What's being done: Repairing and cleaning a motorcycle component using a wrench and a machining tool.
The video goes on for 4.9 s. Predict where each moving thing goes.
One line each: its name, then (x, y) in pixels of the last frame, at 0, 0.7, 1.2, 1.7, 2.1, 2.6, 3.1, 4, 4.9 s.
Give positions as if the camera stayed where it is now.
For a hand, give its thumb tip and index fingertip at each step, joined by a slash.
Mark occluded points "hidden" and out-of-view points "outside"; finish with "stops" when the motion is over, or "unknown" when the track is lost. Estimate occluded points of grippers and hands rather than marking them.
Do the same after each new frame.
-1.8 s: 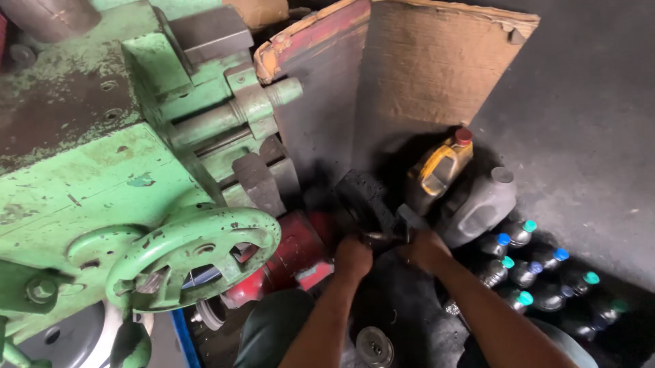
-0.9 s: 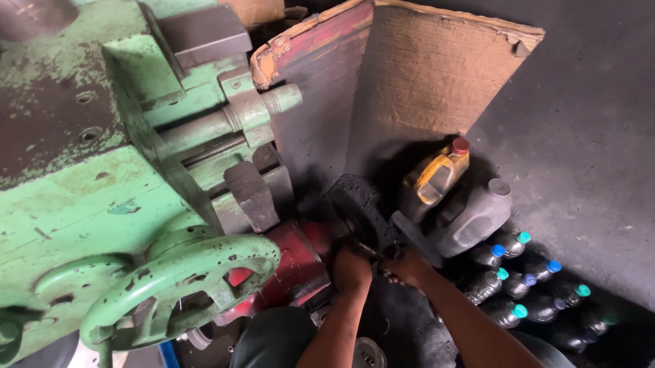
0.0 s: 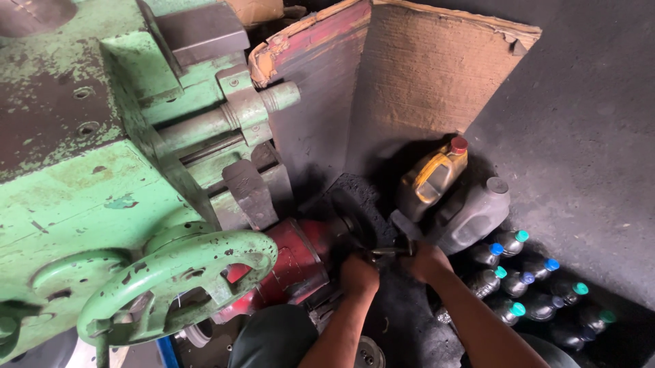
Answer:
steel crankshaft half (shaft with small round web): (391, 251) (390, 251) (388, 243) (385, 238) (378, 223) (377, 221) (377, 218) (377, 226) (372, 245)
left hand: (371, 257)/(368, 258) (377, 269)/(374, 270) (369, 256)/(372, 257) (369, 251)/(371, 254) (357, 233)/(354, 226) (356, 233)/(354, 229) (357, 228)/(356, 227) (356, 229)/(354, 227) (354, 248)/(353, 246)
right hand: (401, 261)/(411, 254) (401, 260)/(409, 246) (399, 253)/(408, 239) (402, 246)/(411, 229) (392, 233)/(401, 216) (390, 230)/(398, 212) (391, 228)/(406, 213) (391, 239)/(397, 225) (385, 248)/(395, 248)

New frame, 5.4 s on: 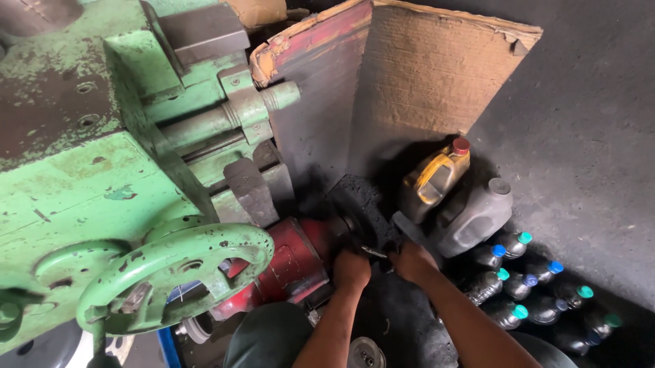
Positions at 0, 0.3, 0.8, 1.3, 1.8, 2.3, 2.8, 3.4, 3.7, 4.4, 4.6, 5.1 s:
steel crankshaft half (shaft with small round web): (378, 254) (390, 252) (385, 249) (383, 241) (379, 228) (396, 231) (415, 311) (404, 349) hidden hidden hidden hidden
left hand: (362, 251)/(361, 254) (374, 262)/(371, 266) (373, 276)/(371, 281) (370, 257)/(372, 256) (363, 242)/(365, 250) (379, 252)/(377, 261) (399, 322)/(392, 317) (401, 350)/(397, 351) (397, 346)/(394, 344) (231, 353)/(221, 359) (257, 341)/(241, 346) (227, 358)/(237, 365)
right hand: (391, 258)/(398, 256) (403, 249)/(413, 249) (399, 251)/(405, 241) (398, 243)/(405, 238) (395, 230)/(402, 227) (411, 234)/(420, 229) (429, 309)/(437, 318) (403, 297)/(421, 316) (390, 295)/(407, 310) (383, 316)/(390, 315) (391, 320)/(392, 314) (397, 323)/(398, 315)

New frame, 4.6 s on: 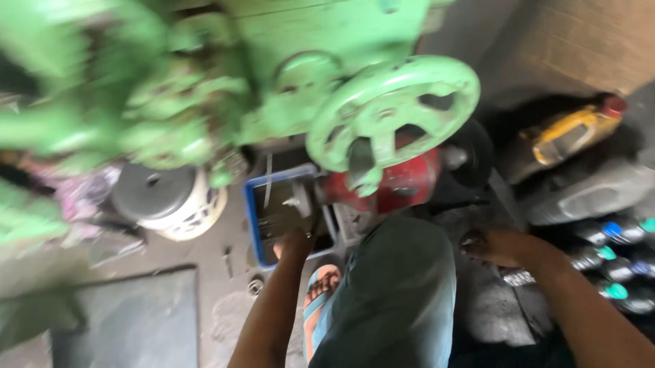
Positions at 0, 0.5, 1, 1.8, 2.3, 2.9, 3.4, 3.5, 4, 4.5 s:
oily crankshaft half (shaft with holed round web): hidden (297, 242) (244, 228) (597, 145) (512, 167) (504, 186) (500, 186) (501, 187) (498, 179) (500, 180)
left hand: (317, 236)/(301, 237) (285, 244)/(291, 252) (250, 248)/(254, 236) (544, 166)/(563, 176) (508, 177)/(517, 167) (508, 182)/(511, 181) (503, 192)/(509, 199) (504, 189)/(511, 191) (494, 183)/(500, 184) (506, 185)/(504, 184)
right hand: (466, 250)/(464, 245) (470, 254)/(469, 248) (456, 243)/(449, 237) outside/(577, 121) (534, 162)/(530, 146) (531, 156)/(512, 173) (519, 163)/(507, 183) (522, 163)/(505, 176) (521, 153)/(501, 169) (525, 163)/(504, 190)

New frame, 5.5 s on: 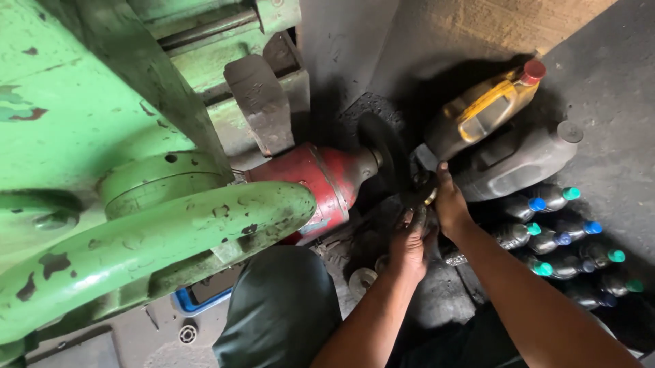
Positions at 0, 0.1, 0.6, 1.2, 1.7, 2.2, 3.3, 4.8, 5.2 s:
left hand: (421, 209)/(422, 204) (419, 211)/(420, 202) (405, 203)/(418, 200) (421, 203)/(426, 194) (405, 210)/(421, 207) (419, 214)/(422, 203) (418, 208)/(423, 191) (433, 218)/(432, 203) (423, 220)/(424, 206)
right hand: (446, 163)/(424, 171) (443, 163)/(423, 173) (428, 170)/(427, 183) (453, 160)/(432, 172) (438, 169)/(418, 182) (444, 164)/(425, 176) (445, 160)/(429, 172) (455, 176)/(444, 185) (445, 178)/(437, 174)

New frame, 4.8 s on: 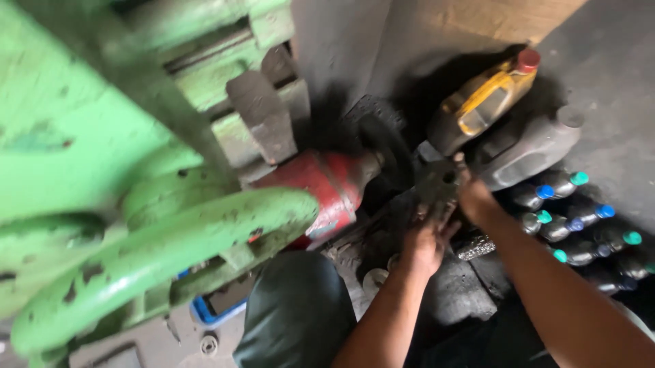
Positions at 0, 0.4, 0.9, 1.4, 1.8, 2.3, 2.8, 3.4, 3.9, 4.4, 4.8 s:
oily crankshaft half (shaft with holed round web): (439, 185) (440, 187) (429, 193) (481, 186) (472, 199) (411, 191) (400, 182) (405, 189) (408, 185) (409, 184) (413, 181)
left hand: (440, 208)/(440, 193) (430, 211)/(432, 197) (429, 201)/(430, 196) (489, 231)/(480, 208) (458, 230)/(462, 190) (382, 196)/(378, 196) (383, 187)/(378, 187) (387, 194)/(380, 192) (398, 196)/(383, 191) (407, 194)/(392, 192) (409, 192)/(394, 189)
right hand: (462, 165)/(452, 175) (452, 167)/(445, 164) (453, 162)/(434, 169) (499, 172)/(482, 157) (499, 223)/(513, 173) (415, 207)/(424, 201) (404, 180)/(418, 179) (413, 186)/(427, 194) (412, 205)/(422, 194) (418, 210)/(428, 188) (420, 204)/(433, 185)

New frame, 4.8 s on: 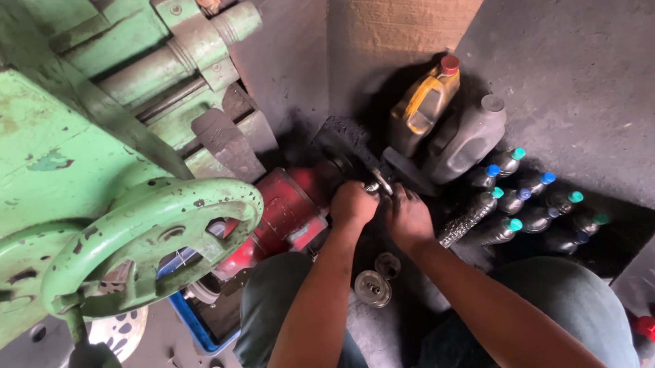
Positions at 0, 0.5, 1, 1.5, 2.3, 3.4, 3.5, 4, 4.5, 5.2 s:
oily crankshaft half (shaft with holed round web): (380, 184) (378, 182) (380, 185) (377, 176) (379, 181) (382, 186) (383, 188) (382, 182) (375, 186) (374, 197)
left hand: (378, 194)/(367, 194) (369, 190)/(363, 194) (376, 195)/(364, 196) (364, 186)/(362, 186) (365, 194)/(361, 194) (369, 195)/(366, 197) (370, 195)/(365, 198) (368, 194)/(365, 197) (371, 199)/(361, 199) (369, 205)/(358, 205)
right hand: (388, 201)/(396, 184) (377, 186)/(391, 188) (385, 201)/(396, 185) (377, 178)/(392, 176) (376, 183)/(390, 183) (378, 180)/(395, 180) (383, 197)/(401, 182) (376, 182)/(392, 179) (380, 200)/(390, 186) (379, 219)/(390, 196)

